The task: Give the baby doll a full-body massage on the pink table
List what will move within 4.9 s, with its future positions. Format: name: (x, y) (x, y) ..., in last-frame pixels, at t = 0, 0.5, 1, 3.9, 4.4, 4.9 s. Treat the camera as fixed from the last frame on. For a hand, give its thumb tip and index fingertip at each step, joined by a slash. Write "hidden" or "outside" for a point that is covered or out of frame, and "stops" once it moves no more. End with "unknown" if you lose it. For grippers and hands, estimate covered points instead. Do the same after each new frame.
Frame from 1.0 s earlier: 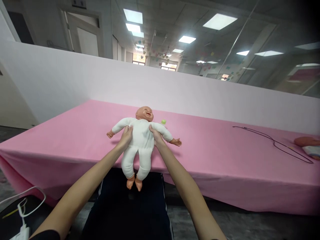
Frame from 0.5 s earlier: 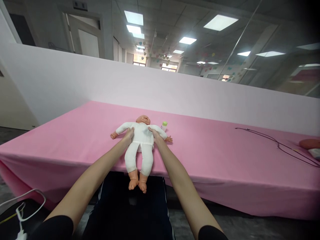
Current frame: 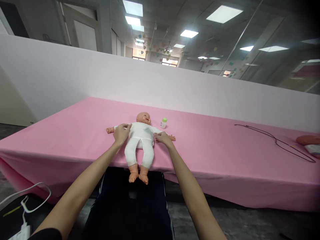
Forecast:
left hand: (133, 124)/(132, 126) (146, 133)/(144, 125) (143, 132)/(141, 128) (139, 92)/(153, 93) (144, 92)/(150, 100) (144, 112)/(142, 118)
right hand: (151, 132)/(153, 134) (143, 134)/(140, 140) (147, 132)/(145, 133) (142, 106)/(151, 93) (146, 104)/(147, 99) (148, 112)/(146, 119)

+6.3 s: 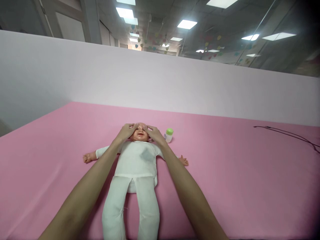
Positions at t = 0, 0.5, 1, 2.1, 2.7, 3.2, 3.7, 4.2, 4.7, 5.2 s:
left hand: (139, 124)/(136, 131) (140, 139)/(138, 123) (138, 141)/(138, 124) (143, 122)/(145, 120) (164, 124)/(170, 130) (142, 111)/(163, 115) (93, 156)/(91, 154) (88, 152)/(88, 144) (113, 140)/(108, 129) (121, 150)/(128, 151)
right hand: (143, 125)/(142, 130) (140, 139)/(140, 127) (141, 141)/(140, 126) (162, 123)/(158, 120) (170, 131)/(168, 131) (144, 124)/(146, 119) (177, 151)/(182, 157) (179, 165)/(185, 163) (174, 150)/(171, 148) (157, 157)/(150, 154)

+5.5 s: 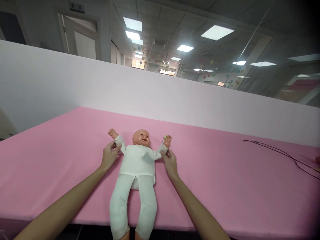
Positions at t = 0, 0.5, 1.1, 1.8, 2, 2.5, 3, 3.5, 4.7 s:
left hand: (121, 145)/(122, 144) (125, 153)/(131, 153) (126, 154)/(130, 154) (125, 153)/(130, 152) (125, 153)/(130, 150) (123, 152)/(129, 149) (119, 143)/(118, 146) (124, 150)/(126, 147) (107, 143)/(100, 140)
right hand: (161, 152)/(160, 150) (152, 163)/(151, 159) (153, 163)/(152, 160) (153, 162)/(154, 160) (154, 160)/(154, 158) (154, 161)/(154, 159) (160, 153)/(161, 151) (155, 159)/(157, 156) (171, 150)/(177, 148)

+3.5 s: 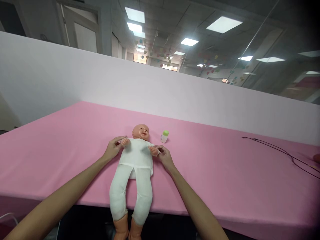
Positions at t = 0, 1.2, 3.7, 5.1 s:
left hand: (124, 143)/(127, 140) (108, 136)/(102, 133) unknown
right hand: (154, 152)/(156, 149) (170, 144)/(175, 143) (133, 158)/(138, 139) (164, 150)/(169, 147)

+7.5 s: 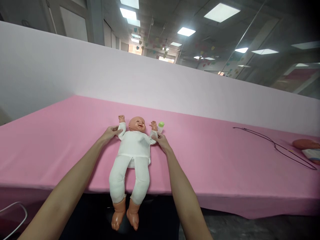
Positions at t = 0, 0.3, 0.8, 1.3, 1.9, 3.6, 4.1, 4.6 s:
left hand: (124, 131)/(123, 131) (120, 142)/(118, 140) (124, 128)/(120, 134) (120, 141)/(119, 138) (125, 128)/(120, 134) (115, 127)/(107, 122) (117, 125)/(107, 115) (155, 118)/(159, 121)
right hand: (151, 137)/(151, 136) (151, 147)/(150, 144) (151, 134)/(151, 139) (151, 144)/(151, 143) (151, 136)/(151, 139) (155, 138)/(157, 132) (169, 141)/(172, 138) (165, 130)/(164, 123)

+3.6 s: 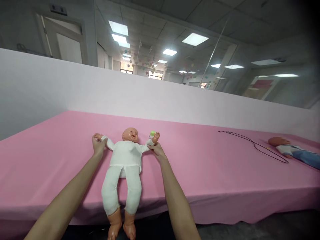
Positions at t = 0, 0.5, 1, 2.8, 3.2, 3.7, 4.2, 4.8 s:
left hand: (108, 138)/(100, 134) (109, 136)/(100, 127) (146, 127)/(150, 129) unknown
right hand: (147, 146)/(149, 140) (160, 147)/(163, 145) (156, 138)/(154, 131) (98, 169)/(118, 139) (122, 154)/(126, 140) (129, 152)/(134, 145) (127, 156)/(129, 146) (127, 156)/(129, 147)

